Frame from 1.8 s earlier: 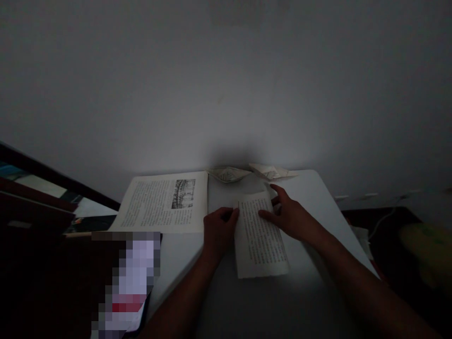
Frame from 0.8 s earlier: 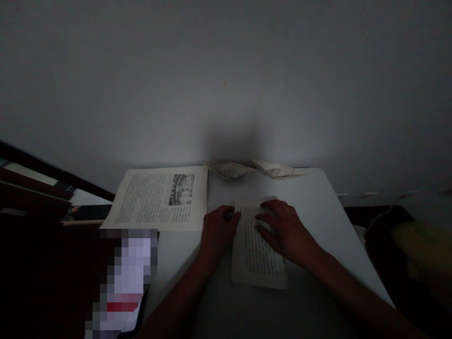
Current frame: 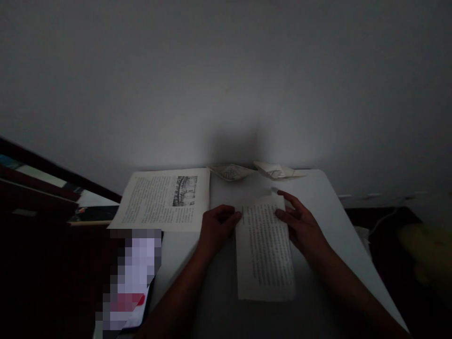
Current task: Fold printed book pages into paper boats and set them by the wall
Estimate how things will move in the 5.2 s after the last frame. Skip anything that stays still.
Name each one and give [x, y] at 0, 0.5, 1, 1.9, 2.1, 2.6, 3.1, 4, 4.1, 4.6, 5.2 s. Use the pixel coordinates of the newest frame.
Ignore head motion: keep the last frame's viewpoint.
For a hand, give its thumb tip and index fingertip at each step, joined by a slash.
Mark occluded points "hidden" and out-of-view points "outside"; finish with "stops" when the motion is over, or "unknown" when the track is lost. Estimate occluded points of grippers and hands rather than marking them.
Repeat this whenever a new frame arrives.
printed book page: [264, 248] [260, 254] [260, 256] [262, 258] [262, 258] [262, 258] [261, 259] [262, 256] [261, 256] [262, 255] [259, 252]
right hand: [277, 211]/[278, 193] [276, 220]/[278, 198] [276, 221]/[279, 199] [276, 221]/[278, 199] [277, 221]/[278, 199] [276, 221]/[279, 199] [276, 221]/[279, 199] [275, 220]/[279, 199] [275, 220]/[279, 198] [275, 220]/[280, 198] [267, 222]/[266, 211]

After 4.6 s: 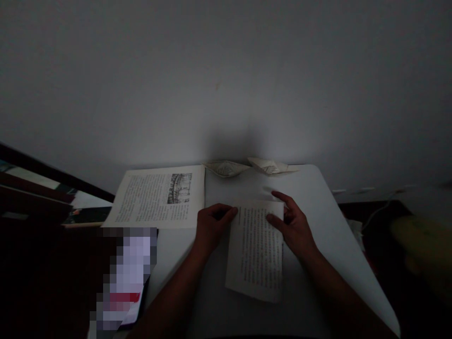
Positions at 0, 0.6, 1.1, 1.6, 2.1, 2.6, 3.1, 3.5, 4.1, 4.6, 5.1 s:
printed book page: [256, 250] [253, 247] [251, 250] [253, 242] [253, 242] [254, 239] [255, 239] [254, 241] [253, 243] [256, 239] [253, 244]
right hand: [268, 215]/[273, 194] [261, 217]/[260, 206] [255, 226]/[256, 227] [279, 237]/[281, 238] [279, 235]/[279, 234] [275, 239]/[274, 237] [277, 249]/[273, 235] [282, 272]/[274, 235] [282, 280]/[273, 220] [275, 252]/[270, 205] [274, 227]/[270, 220]

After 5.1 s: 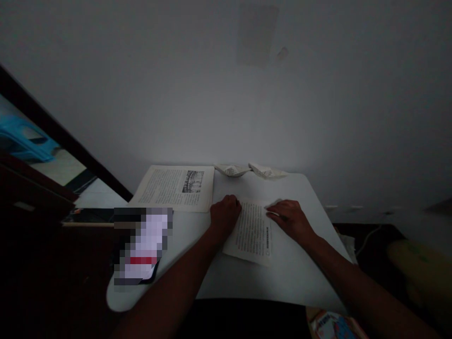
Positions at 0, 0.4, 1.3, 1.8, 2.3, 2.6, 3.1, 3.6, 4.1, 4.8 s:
printed book page: [251, 231] [250, 231] [254, 234] [251, 241] [247, 235] [249, 226] [258, 209] [252, 209] [254, 216] [269, 204]
left hand: [237, 202]/[235, 205] [238, 202]/[235, 205] [266, 237]/[266, 219] [259, 236]/[259, 227] [253, 233]/[251, 220] [259, 247]/[257, 216] [247, 218]/[248, 219] [231, 198]/[231, 199] [236, 202]/[234, 196] [248, 210]/[250, 212]
right hand: [269, 216]/[266, 212] [270, 250]/[268, 211] [272, 263]/[263, 209] [268, 219]/[265, 208] [270, 220]/[266, 217] [272, 221]/[268, 218] [288, 207]/[284, 205] [274, 219]/[273, 214] [277, 223]/[270, 218] [284, 215]/[280, 217]

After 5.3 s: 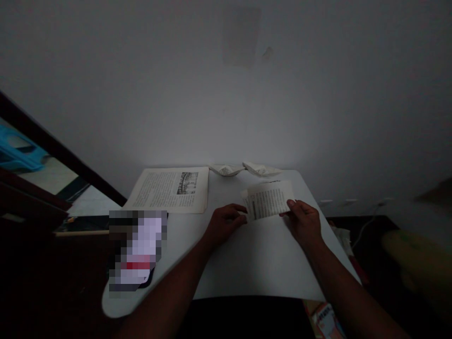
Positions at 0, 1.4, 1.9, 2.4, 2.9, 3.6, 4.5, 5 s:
printed book page: [269, 201] [249, 231] [247, 232] [245, 231] [246, 230] [246, 230] [247, 238] [246, 250]
left hand: [245, 218]/[245, 222] [242, 212]/[244, 215] [239, 209]/[237, 216] [238, 209]/[238, 214] [237, 208]/[239, 213] [236, 207]/[240, 211] [239, 209]/[238, 213] [244, 216]/[245, 219]
right hand: [289, 203]/[285, 212] [262, 208]/[259, 205] [263, 207]/[258, 207] [261, 208]/[257, 210] [262, 207]/[259, 210] [262, 207]/[261, 211] [259, 209]/[259, 215] [251, 215]/[251, 219]

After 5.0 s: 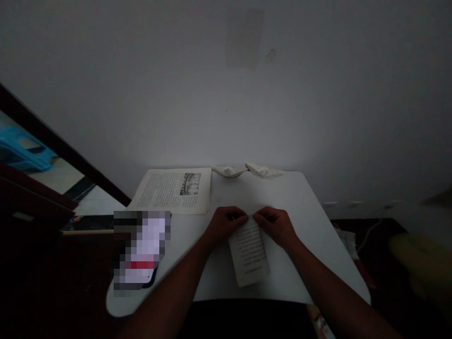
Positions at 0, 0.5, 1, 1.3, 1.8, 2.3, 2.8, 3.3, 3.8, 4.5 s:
printed book page: [249, 251] [249, 261] [258, 242] [261, 244] [254, 267] [256, 262] [249, 233] [240, 213] [247, 221] [252, 210]
left hand: [247, 218]/[248, 220] [249, 222]/[248, 225] [240, 213]/[237, 216] [235, 206]/[235, 209] [250, 228]/[248, 233] [249, 222]/[249, 226] [235, 207]/[236, 208] [219, 195]/[220, 197] [230, 202]/[231, 201] [247, 219]/[250, 217]
right hand: [254, 217]/[253, 220] [251, 222]/[252, 227] [269, 209]/[270, 214] [267, 209]/[268, 214] [252, 225]/[252, 228] [251, 224]/[254, 231] [259, 221]/[262, 227] [269, 203]/[263, 206] [252, 217]/[252, 212] [256, 217]/[255, 209]

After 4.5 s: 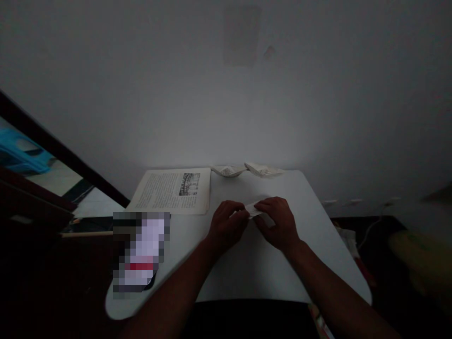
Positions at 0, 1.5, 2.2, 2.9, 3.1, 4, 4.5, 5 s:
printed book page: [251, 210] [256, 212] [253, 229] [247, 217] [252, 216] [249, 202] [259, 194] [246, 202]
left hand: [246, 219]/[249, 217] [233, 210]/[240, 206] [234, 201]/[232, 195] [236, 206]/[240, 202] [238, 206]/[238, 205] [242, 209]/[246, 205] [217, 194]/[218, 193] [229, 198]/[229, 201]
right hand: [256, 217]/[255, 209] [277, 195]/[270, 203] [260, 214]/[259, 198] [261, 213]/[260, 212] [260, 211]/[259, 207] [258, 212]/[253, 211] [277, 205]/[275, 203] [265, 203]/[268, 193]

